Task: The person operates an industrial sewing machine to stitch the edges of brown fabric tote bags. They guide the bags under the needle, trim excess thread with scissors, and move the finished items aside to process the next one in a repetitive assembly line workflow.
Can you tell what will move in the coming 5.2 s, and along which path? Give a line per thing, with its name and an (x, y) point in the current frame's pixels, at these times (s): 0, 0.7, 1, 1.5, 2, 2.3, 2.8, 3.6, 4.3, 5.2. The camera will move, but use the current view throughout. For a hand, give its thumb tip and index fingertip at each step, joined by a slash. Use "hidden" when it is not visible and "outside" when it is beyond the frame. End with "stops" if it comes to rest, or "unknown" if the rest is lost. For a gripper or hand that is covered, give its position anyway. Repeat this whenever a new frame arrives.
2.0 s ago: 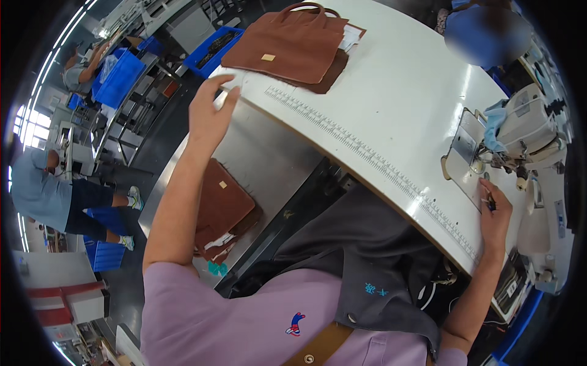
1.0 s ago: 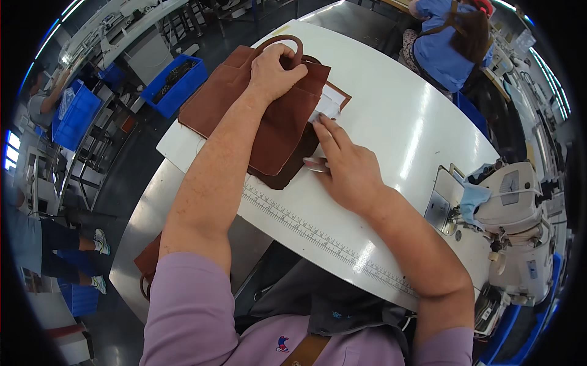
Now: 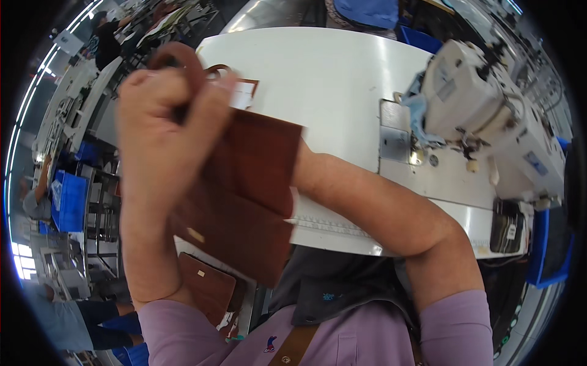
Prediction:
brown tote bag with gold label: (237, 188) (325, 182) (339, 188) (338, 190) (340, 191) (340, 191) (338, 190) (336, 192) (339, 193) (340, 189)
metal thread snips: (322, 180) (423, 209) (424, 210) (416, 172) (408, 174) (408, 174) (408, 174) (410, 176) (410, 174) (426, 181)
left hand: (225, 86)/(193, 118) (366, 110)/(350, 118) (387, 172)/(385, 155) (386, 188)/(384, 173) (388, 187)/(384, 172) (389, 179)/(381, 171) (383, 178)/(377, 172) (387, 177)/(381, 174) (379, 185)/(393, 169) (382, 197)/(392, 170)
right hand: (240, 174)/(235, 142) (412, 209)/(420, 176) (415, 207)/(418, 182) (413, 176)/(414, 163) (412, 184)/(410, 176) (420, 185)/(413, 178) (420, 184)/(415, 178) (413, 184)/(414, 178) (419, 185)/(415, 178) (413, 183)/(420, 165)

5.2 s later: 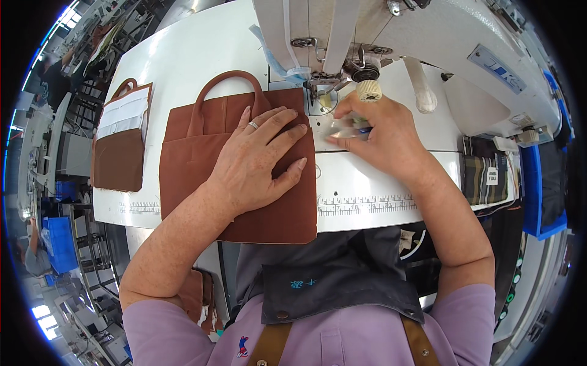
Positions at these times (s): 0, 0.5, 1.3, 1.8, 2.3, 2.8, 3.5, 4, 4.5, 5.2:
brown tote bag with gold label: (239, 165) (245, 147) (246, 142) (245, 136) (243, 136) (241, 132) (243, 129) (243, 135) (241, 127) (247, 130)
metal thread snips: (351, 131) (356, 123) (343, 139) (342, 134) (340, 133) (340, 127) (400, 88) (393, 85) (383, 97) (352, 107)
left hand: (296, 162)/(301, 127) (300, 140)/(305, 108) (301, 135)/(306, 102) (300, 129)/(305, 98) (300, 126)/(305, 96) (301, 122)/(306, 94) (301, 118)/(302, 90) (298, 125)/(304, 95) (302, 115)/(300, 88) (316, 130)/(301, 119)
right hand: (334, 137)/(339, 113) (337, 117)/(327, 105) (333, 127)/(322, 111) (333, 126)/(321, 106) (332, 124)/(323, 105) (335, 123)/(325, 99) (365, 71)/(362, 77) (368, 63)/(356, 75) (360, 83)/(347, 88) (338, 109)/(344, 94)

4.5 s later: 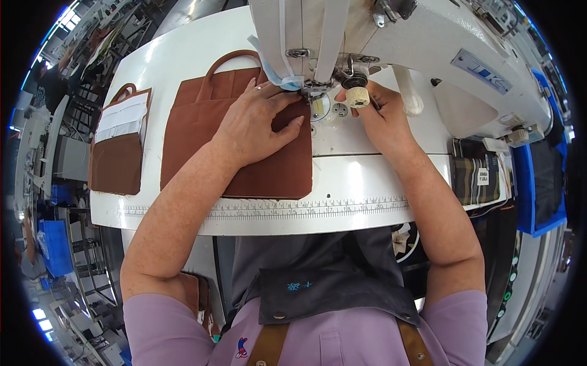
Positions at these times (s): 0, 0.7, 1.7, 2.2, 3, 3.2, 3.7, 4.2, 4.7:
brown tote bag with gold label: (237, 133) (243, 135) (243, 138) (243, 137) (239, 135) (238, 131) (240, 118) (241, 118) (239, 112)
metal thread snips: (373, 102) (344, 113) (327, 115) (328, 120) (333, 157) (335, 152) (333, 143) (347, 142) (340, 144)
left hand: (295, 121)/(294, 95) (310, 136)/(295, 125) (292, 124)/(286, 119) (294, 145)/(302, 123) (294, 159)/(299, 131) (296, 152)/(299, 124) (298, 131)/(299, 106) (297, 132)/(299, 104) (296, 146)/(301, 113)
right hand: (351, 90)/(338, 95) (330, 115)/(336, 101) (329, 131)/(332, 128) (330, 134)/(326, 125) (329, 148)/(316, 131) (327, 143)/(315, 125) (324, 138)/(316, 114) (336, 128)/(335, 117) (328, 132)/(330, 126)

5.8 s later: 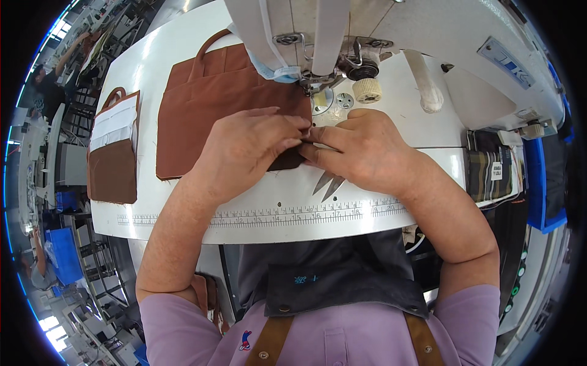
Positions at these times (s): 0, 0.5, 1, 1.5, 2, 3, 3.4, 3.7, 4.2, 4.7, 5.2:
brown tote bag with gold label: (233, 110) (232, 108) (232, 108) (230, 108) (231, 108) (231, 98) (232, 83) (231, 77) (227, 144) stops
metal thread snips: (330, 181) (333, 178) (336, 176) (339, 172) (341, 178) (345, 162) (338, 138) (337, 136) stops
left hand: (289, 138)/(295, 125) (287, 153)/(297, 139) (292, 162)/(295, 150) (293, 158)/(288, 152) (291, 159)/(297, 146) (270, 147)/(306, 140) (270, 110)/(301, 106) (268, 103)/(298, 95) (290, 145)/(300, 104) (294, 139)/(298, 98) (281, 105)/(290, 85)
right hand: (323, 159)/(314, 149) (327, 154)/(321, 145) (326, 154)/(323, 146) (322, 155)/(325, 150) (325, 157)/(320, 149) (324, 145)/(322, 138) (333, 130)/(317, 107) (333, 130)/(318, 105) (328, 129)/(317, 106) (325, 126)/(319, 104) (324, 126)/(318, 104)

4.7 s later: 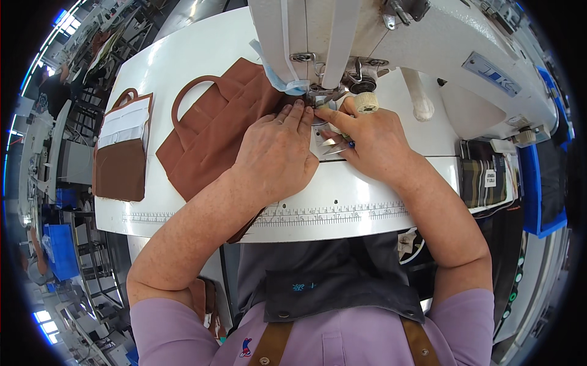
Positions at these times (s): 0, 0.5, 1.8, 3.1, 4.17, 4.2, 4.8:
brown tote bag with gold label: (234, 146) (236, 145) (257, 180) (260, 184) (260, 186) (259, 187) (252, 184)
metal thread snips: (338, 144) (338, 143) (337, 140) (340, 246) (354, 270) (350, 273) (324, 287)
left hand: (298, 147)/(304, 109) (288, 115)/(296, 97) (306, 150)/(310, 115) (296, 246)/(305, 230) (302, 253)/(311, 244) (302, 254)/(310, 246) (249, 229)/(259, 204)
right hand: (327, 136)/(322, 116) (326, 136)/(322, 115) (331, 132)/(326, 114) (307, 254)/(309, 257) (331, 258)/(330, 247) (333, 257)/(331, 244) (322, 256)/(319, 253)

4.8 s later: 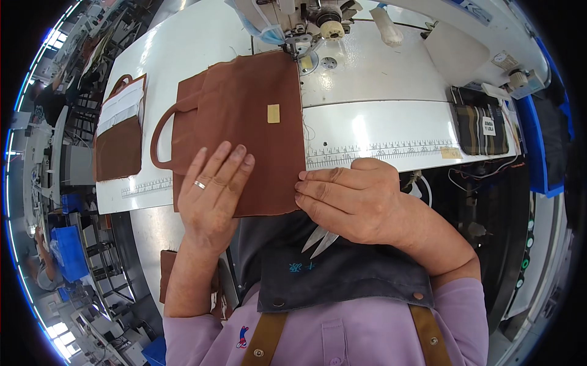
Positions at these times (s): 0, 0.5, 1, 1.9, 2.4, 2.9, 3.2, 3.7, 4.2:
brown tote bag with gold label: (240, 135) (243, 134) (245, 131) (237, 82) (234, 58) (235, 54) (233, 47) (213, 86) (217, 112)
metal thread snips: (322, 239) (327, 238) (338, 233) (323, 141) (321, 107) (322, 100) (322, 97) stops
left hand: (241, 185)/(249, 157) (281, 186)/(293, 150) (300, 170)/(309, 133) (289, 87)/(290, 67) (274, 61)/(273, 49) (280, 93)/(290, 82) (280, 76)/(287, 66) (275, 89)/(288, 69) (288, 97)/(291, 67)
right hand: (317, 205)/(312, 201) (326, 208)/(322, 202) (331, 203)/(327, 198) (319, 127)/(323, 120) (311, 96)/(306, 89) (311, 93)/(306, 80) (311, 89)/(305, 72) stops

